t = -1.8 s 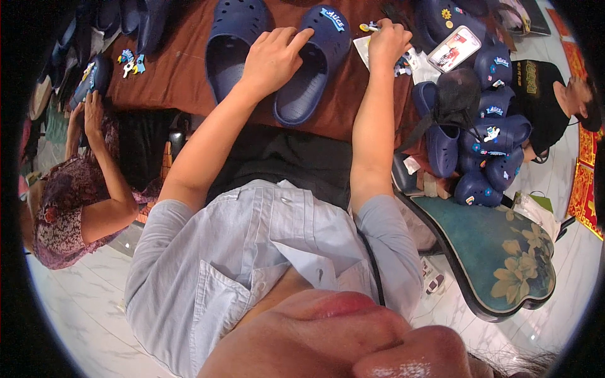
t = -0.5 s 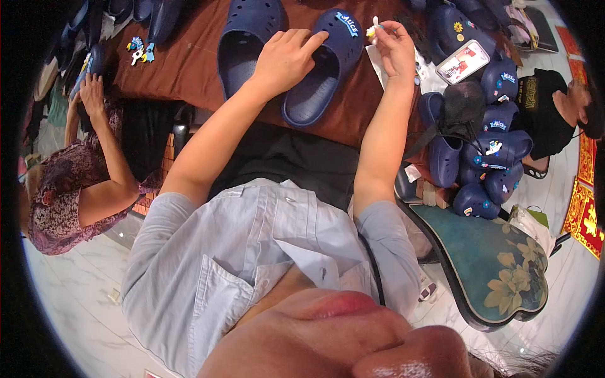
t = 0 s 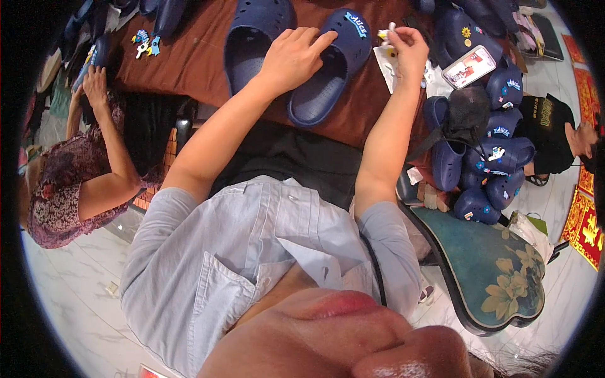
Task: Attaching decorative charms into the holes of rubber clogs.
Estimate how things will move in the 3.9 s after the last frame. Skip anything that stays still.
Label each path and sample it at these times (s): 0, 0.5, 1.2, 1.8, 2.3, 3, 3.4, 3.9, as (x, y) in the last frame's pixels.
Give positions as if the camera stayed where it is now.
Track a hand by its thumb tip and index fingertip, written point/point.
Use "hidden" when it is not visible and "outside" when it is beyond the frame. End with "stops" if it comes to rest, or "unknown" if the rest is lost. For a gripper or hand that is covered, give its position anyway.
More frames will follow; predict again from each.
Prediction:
round yellow charm: (383, 35) (381, 34) (367, 50) (360, 50) (358, 49) (367, 50) (364, 52) (359, 51)
right hand: (387, 34)/(395, 31) (386, 36)/(392, 30) (366, 56)/(372, 55) (364, 63)/(366, 51) (364, 62)/(365, 51) (367, 56)/(371, 51) (364, 57)/(368, 52) (359, 56)/(368, 49)

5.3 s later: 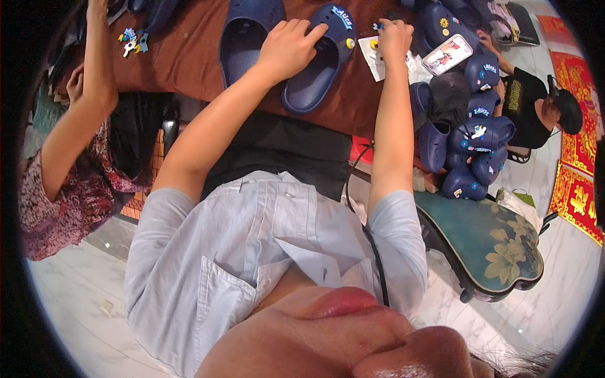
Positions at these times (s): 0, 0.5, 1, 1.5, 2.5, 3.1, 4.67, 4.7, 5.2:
small gray and white charm: (376, 26) (370, 16) (329, 15) stops
right hand: (382, 29)/(381, 23) (369, 19)/(374, 17) (334, 19)/(334, 13) (343, 22)/(331, 16) (377, 44)/(373, 34) (381, 72)/(383, 66) (373, 52)/(374, 44) (373, 52)/(375, 43) (378, 52)/(382, 47)

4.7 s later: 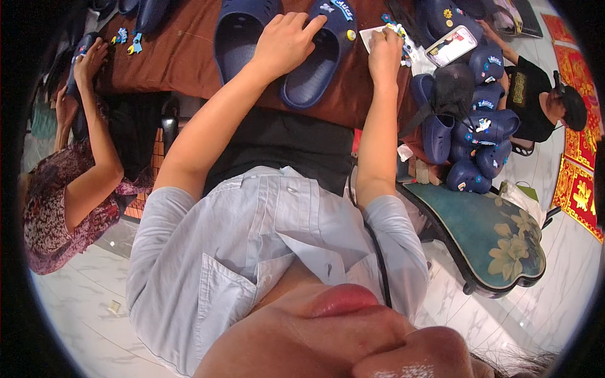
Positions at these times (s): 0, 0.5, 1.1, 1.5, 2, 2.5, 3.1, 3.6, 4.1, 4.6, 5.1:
oval yellow charm: hidden (379, 38) (352, 36) (333, 19) (314, 14) (315, 17) hidden hidden hidden (319, 18) (320, 16)
left hand: (307, 41)/(324, 17) (307, 42)/(324, 18) (308, 40)/(312, 25) (309, 42)/(311, 25) (310, 40)/(311, 26) (312, 41)/(312, 24) (311, 41)/(313, 23) (311, 40)/(311, 25) (311, 40)/(311, 25) (311, 38)/(308, 22) (310, 37)/(318, 12)
right hand: (374, 42)/(376, 34) (379, 42)/(383, 37) (357, 38)/(366, 35) (337, 19)/(341, 15) (323, 14)/(324, 11) (325, 16)/(321, 12) (328, 14)/(319, 10) (328, 18)/(317, 13) (327, 22)/(317, 16) (330, 20)/(321, 15) (333, 13)/(326, 7)

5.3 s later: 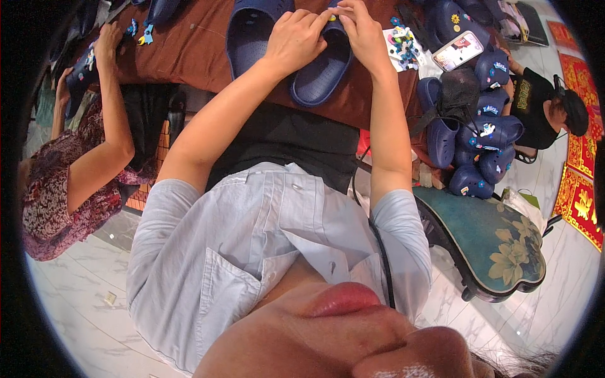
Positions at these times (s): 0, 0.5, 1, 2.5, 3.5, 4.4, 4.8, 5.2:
left hand: (320, 37)/(332, 13) (329, 22)/(329, 14) (333, 16)/(322, 16) (342, 34)/(330, 22) (318, 44)/(332, 16) stops
right hand: (346, 15)/(343, 8) (340, 57)/(356, 37) (343, 57)/(356, 38) (339, 56)/(353, 37) (392, 72)/(398, 63) (404, 71)/(407, 70) (398, 70)/(403, 66) (389, 65)/(397, 64)

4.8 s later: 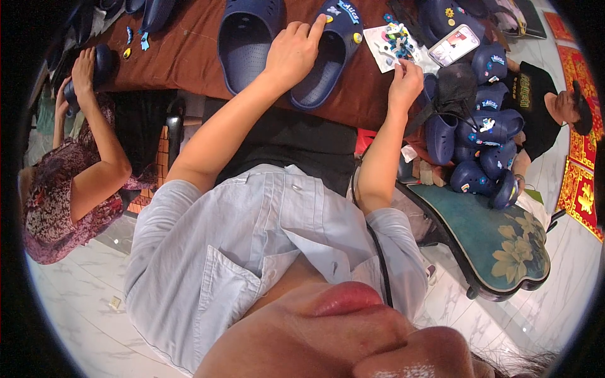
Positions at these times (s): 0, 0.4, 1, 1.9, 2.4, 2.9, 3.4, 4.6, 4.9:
small white and blue charm: hidden (394, 59) (361, 51) (352, 45) stops
left hand: (311, 46)/(323, 17) (312, 47)/(324, 16) (311, 46)/(324, 16) (310, 45)/(323, 16) (309, 46)/(322, 15) (310, 46)/(323, 16) (311, 46)/(322, 16) (317, 48)/(334, 24) (319, 59)/(327, 38)
right hand: (394, 66)/(400, 62) (385, 62)/(393, 61) (359, 54)/(363, 56) (352, 59)/(352, 49) (353, 63)/(348, 46) (354, 55)/(357, 44) (352, 54)/(349, 47) (402, 62)/(406, 57) (362, 52)/(368, 49)

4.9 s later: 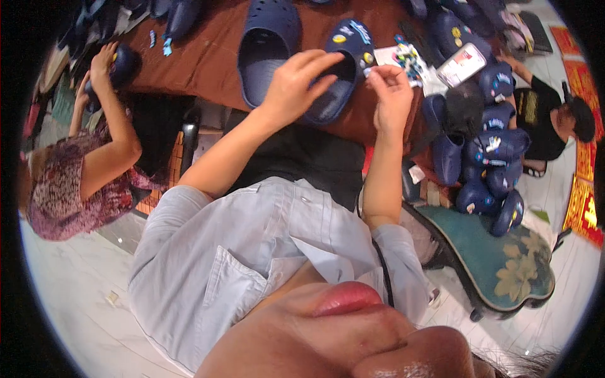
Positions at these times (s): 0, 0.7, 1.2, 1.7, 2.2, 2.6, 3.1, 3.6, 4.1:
small pale blue charm: hidden hidden hidden hidden hidden hidden hidden (423, 78) (348, 12)
left hand: (333, 79)/(341, 58) (256, 5)/outside (282, 2)/outside (277, 3)/(273, 2) (268, 5)/(276, 2) (262, 5)/outside (290, 31)/(294, 24) (291, 29)/(293, 25) (293, 31)/(292, 29)
right hand: (373, 74)/(380, 71) (342, 31)/(346, 27) (374, 36)/(373, 35) (370, 35)/(369, 34) (366, 34)/(367, 34) (369, 35)/(369, 35) (390, 43)/(390, 42) (422, 84)/(423, 81) (351, 18)/(353, 13)

